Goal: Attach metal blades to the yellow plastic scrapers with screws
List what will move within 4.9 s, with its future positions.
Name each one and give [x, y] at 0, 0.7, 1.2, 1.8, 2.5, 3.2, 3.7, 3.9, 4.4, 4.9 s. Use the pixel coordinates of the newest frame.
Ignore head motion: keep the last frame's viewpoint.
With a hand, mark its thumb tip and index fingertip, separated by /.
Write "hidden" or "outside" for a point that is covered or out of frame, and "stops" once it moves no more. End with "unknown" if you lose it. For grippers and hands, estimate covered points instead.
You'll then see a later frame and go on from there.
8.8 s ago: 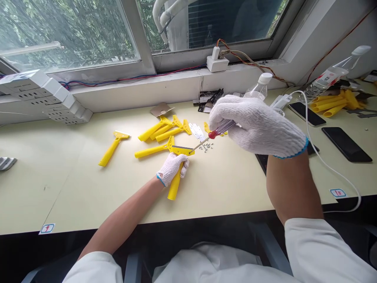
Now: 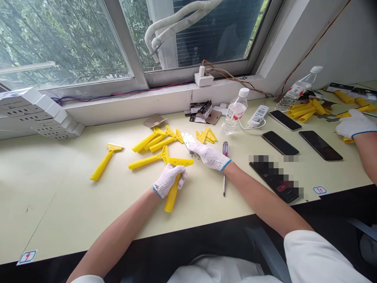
yellow plastic scraper: [175, 182] [175, 182] [175, 186] [175, 182] [175, 181] [180, 161] [178, 160] [169, 158] stops
yellow plastic scraper: [105, 161] [105, 161] [105, 161] [105, 161] [105, 161] [105, 161] [105, 161] [104, 159] [98, 150] [164, 161]
yellow plastic clamp plate: [181, 162] [180, 162] [183, 165] [202, 145] [207, 138] hidden hidden hidden hidden hidden
left hand: [186, 168]/[184, 178] [186, 168]/[184, 176] [186, 174]/[186, 181] [186, 170]/[184, 178] [185, 172]/[187, 174] [182, 162]/[173, 147] [129, 150]/[122, 145] [117, 156]/[107, 154] [107, 149]/[101, 147] [167, 162]/[167, 161]
right hand: [198, 154]/[189, 151] [187, 165]/[185, 156] [189, 166]/[188, 167] [205, 151]/[201, 150] [208, 140]/[210, 147] [187, 182]/[197, 179] [180, 172]/[185, 179] [179, 179]/[176, 178] [209, 149]/[210, 150] [181, 171]/[179, 161]

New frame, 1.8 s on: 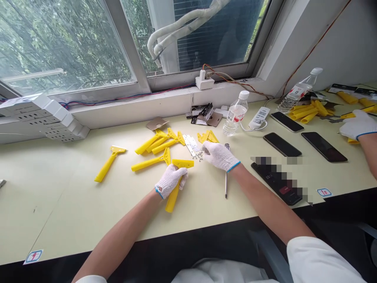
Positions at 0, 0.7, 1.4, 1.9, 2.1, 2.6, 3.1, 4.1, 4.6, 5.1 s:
red-handled screwdriver: [227, 171] [227, 171] [227, 171] [227, 171] [227, 171] [227, 171] [227, 171] [224, 154] [222, 145] [217, 147]
yellow plastic scraper: [177, 184] [176, 183] [182, 164] [180, 162] [171, 161] stops
yellow plastic scraper: [109, 163] [109, 163] [109, 163] [109, 163] [108, 162] [103, 153] [166, 163] [178, 173] [182, 186] [180, 186]
yellow plastic clamp plate: [204, 147] [208, 140] hidden hidden hidden hidden hidden hidden hidden hidden
left hand: [188, 172]/[186, 180] [187, 174]/[188, 176] [184, 164]/[175, 149] [132, 152]/[125, 148] [120, 158]/[111, 157] [111, 152]/[105, 150] [169, 164]/[169, 164] [184, 176]/[181, 155] [193, 174]/[195, 179] [194, 175]/[194, 175]
right hand: [206, 154]/[203, 153] [209, 142]/[212, 149] [188, 184]/[198, 181] [182, 174]/[186, 181] [181, 181]/[178, 180] [210, 152]/[212, 152] [182, 174]/[181, 163] unknown

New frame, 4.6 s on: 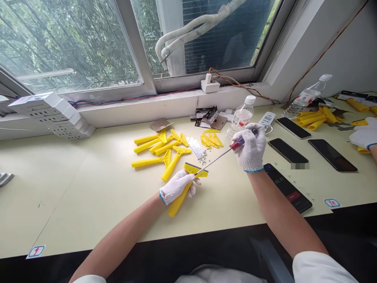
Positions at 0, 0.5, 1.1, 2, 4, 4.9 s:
red-handled screwdriver: [230, 149] [224, 152] [202, 150] [203, 153] [202, 156] hidden
right hand: [243, 131]/[247, 130] [240, 136]/[248, 135] [213, 127]/[221, 136] [207, 133]/[215, 138] [202, 143]/[207, 145] [205, 140]/[207, 138]

